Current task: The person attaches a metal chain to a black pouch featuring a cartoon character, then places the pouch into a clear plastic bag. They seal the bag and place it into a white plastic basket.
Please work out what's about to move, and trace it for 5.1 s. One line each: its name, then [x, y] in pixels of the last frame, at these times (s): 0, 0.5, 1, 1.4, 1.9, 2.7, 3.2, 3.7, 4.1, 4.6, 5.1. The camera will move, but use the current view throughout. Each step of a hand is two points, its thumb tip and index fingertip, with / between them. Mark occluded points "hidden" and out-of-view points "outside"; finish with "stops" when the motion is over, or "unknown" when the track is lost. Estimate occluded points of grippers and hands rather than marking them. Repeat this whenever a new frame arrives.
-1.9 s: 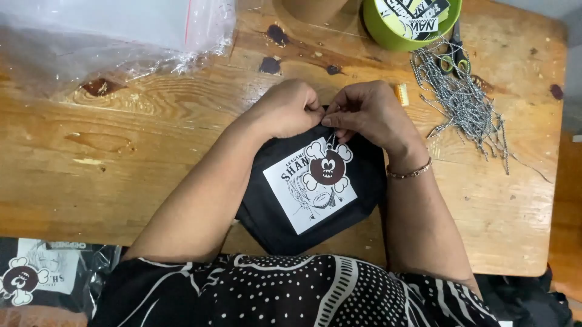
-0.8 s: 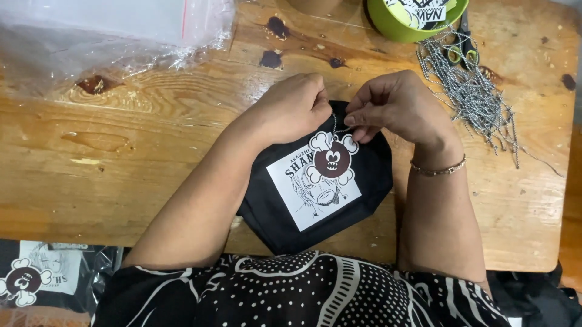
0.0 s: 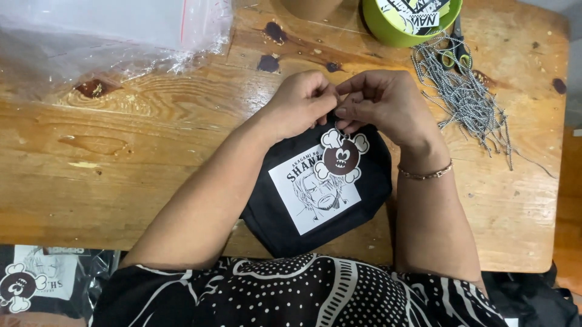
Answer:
skull and crossbones tag on metal ball chain: [341, 156] [342, 164] [342, 165] [342, 163] [341, 165] stops
left hand: [341, 95]/[331, 104] [336, 101]/[334, 106] [336, 101]/[336, 109] [340, 99]/[334, 109] [343, 102]/[333, 114] [336, 126]/[331, 123] [335, 132]/[325, 122] [330, 131]/[329, 131] [327, 126]/[322, 132] [328, 122]/[321, 129] [340, 128]/[330, 131]
right hand: [335, 116]/[335, 95] [343, 108]/[338, 90] [350, 118]/[380, 133] [342, 118]/[344, 115] [336, 113]/[338, 118] [343, 107]/[340, 112] [341, 108]/[338, 111] [342, 112]/[339, 115] [341, 114]/[339, 117] [344, 116]/[340, 118] [348, 123]/[343, 126]

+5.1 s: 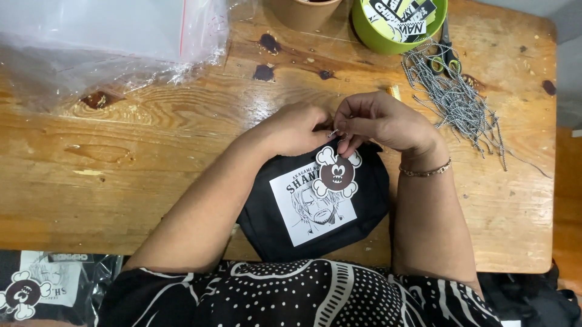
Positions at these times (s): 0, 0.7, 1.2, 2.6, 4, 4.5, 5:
black pouch with cartoon patch: [314, 199] [315, 202] [313, 197] [312, 196] [308, 182] [294, 156] [282, 140]
skull and crossbones tag on metal ball chain: [336, 173] [339, 177] [337, 168] [330, 165] [336, 137] [326, 119] [335, 127]
left hand: [333, 133]/[325, 137] [323, 141]/[316, 148] [326, 120]/[315, 130] [327, 113]/[326, 114] [328, 131]/[333, 99] [294, 106]/[306, 95] [330, 113]/[321, 98]
right hand: [340, 128]/[336, 131] [340, 134]/[334, 136] [341, 117]/[338, 120] [331, 123]/[332, 125] [340, 97]/[335, 94] [346, 94]/[340, 86] [344, 93]/[339, 83]

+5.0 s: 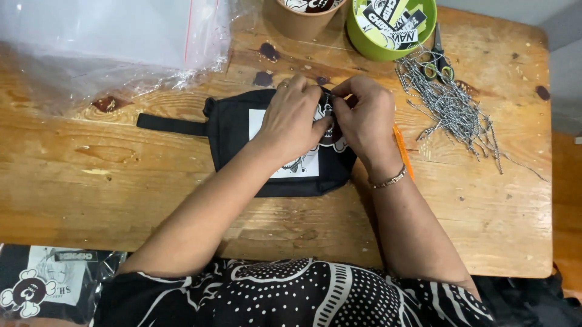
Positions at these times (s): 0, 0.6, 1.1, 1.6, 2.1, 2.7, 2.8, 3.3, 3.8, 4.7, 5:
skull and crossbones tag on metal ball chain: [331, 130] [331, 143] [327, 135] [322, 135] [320, 131] [325, 132] [324, 133] stops
left hand: [326, 116]/[317, 102] [322, 80]/[327, 65] [326, 78]/[329, 76] [331, 78]/[342, 80] [330, 82]/[339, 87] [326, 78]/[322, 68] [325, 75]/[325, 67] [323, 80]/[327, 75] [324, 82]/[327, 78] [322, 86]/[322, 72] [316, 83]/[313, 63]
right hand: [339, 98]/[334, 88] [330, 97]/[332, 95] [337, 95]/[332, 91] [333, 89]/[331, 93] [332, 89]/[329, 91] [326, 94]/[327, 90] [330, 92]/[330, 88] [332, 88]/[332, 86] [320, 97]/[319, 95] [322, 88]/[329, 87] [320, 91]/[323, 88]

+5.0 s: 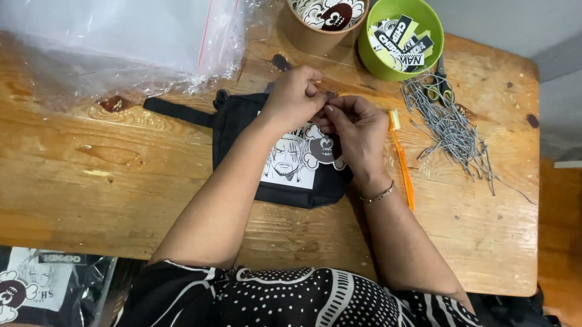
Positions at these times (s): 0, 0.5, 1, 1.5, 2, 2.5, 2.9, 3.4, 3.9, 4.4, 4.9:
left hand: [324, 97]/[322, 77] [328, 101]/[312, 59] [341, 102]/[335, 61] [338, 104]/[339, 101] [337, 106]/[335, 104] [339, 106]/[346, 99] [339, 106]/[342, 102] [341, 114]/[344, 106] [335, 105]/[336, 102] [336, 97]/[341, 91] [337, 91]/[338, 86]
right hand: [330, 106]/[332, 103] [332, 108]/[328, 104] [329, 109]/[329, 113] [337, 103]/[340, 97] [340, 106]/[342, 101] [344, 104]/[343, 100] [342, 107]/[344, 102] [345, 102]/[347, 99] [350, 100]/[355, 94] [336, 101]/[334, 99] [340, 97]/[337, 99]

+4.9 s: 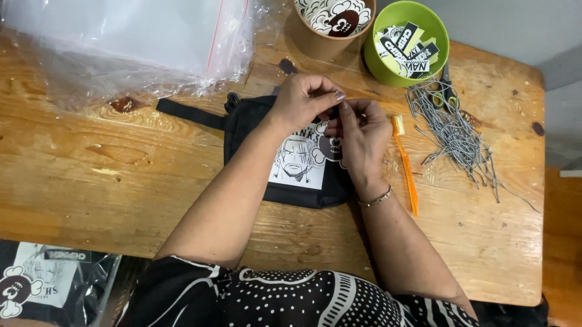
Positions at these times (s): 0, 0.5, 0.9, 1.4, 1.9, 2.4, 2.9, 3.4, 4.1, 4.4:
left hand: [343, 96]/[344, 91] [337, 97]/[339, 95] [341, 107]/[343, 106] [347, 105]/[347, 104] [348, 106]/[347, 99] [341, 105]/[341, 105] [340, 120]/[341, 116] [345, 115]/[347, 101] [347, 109]/[344, 111] [348, 103]/[342, 110]
right hand: [346, 101]/[343, 103] [340, 107]/[341, 110] [350, 102]/[349, 104] [347, 101]/[350, 98] [335, 106]/[335, 106] [349, 103]/[345, 106] [346, 113]/[346, 110] [351, 106]/[345, 104] stops

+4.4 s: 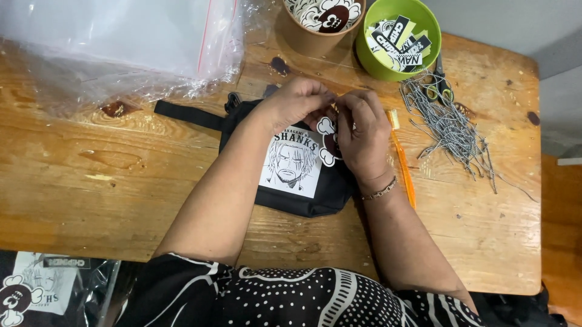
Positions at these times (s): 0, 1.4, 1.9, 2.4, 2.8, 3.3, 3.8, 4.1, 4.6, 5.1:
skull and crossbones tag on metal ball chain: [332, 142] [341, 146] [334, 146] [334, 147] [336, 148] [333, 145] [335, 144] [335, 143] [338, 142] [335, 158]
left hand: [340, 99]/[335, 107] [336, 131]/[339, 101] [332, 131]/[339, 91] [324, 130]/[334, 98] [330, 130]/[337, 89] [331, 129]/[337, 119] [336, 131]/[328, 129] [336, 132]/[325, 129] [337, 139]/[333, 124] [326, 168]/[325, 129]
right hand: [342, 102]/[338, 101] [345, 130]/[347, 122] [338, 136]/[341, 116] [342, 124]/[339, 120] [340, 128]/[338, 121] [344, 126]/[342, 122] [349, 124]/[346, 123] [347, 124]/[346, 122] [351, 128]/[345, 119] [343, 162]/[347, 135]

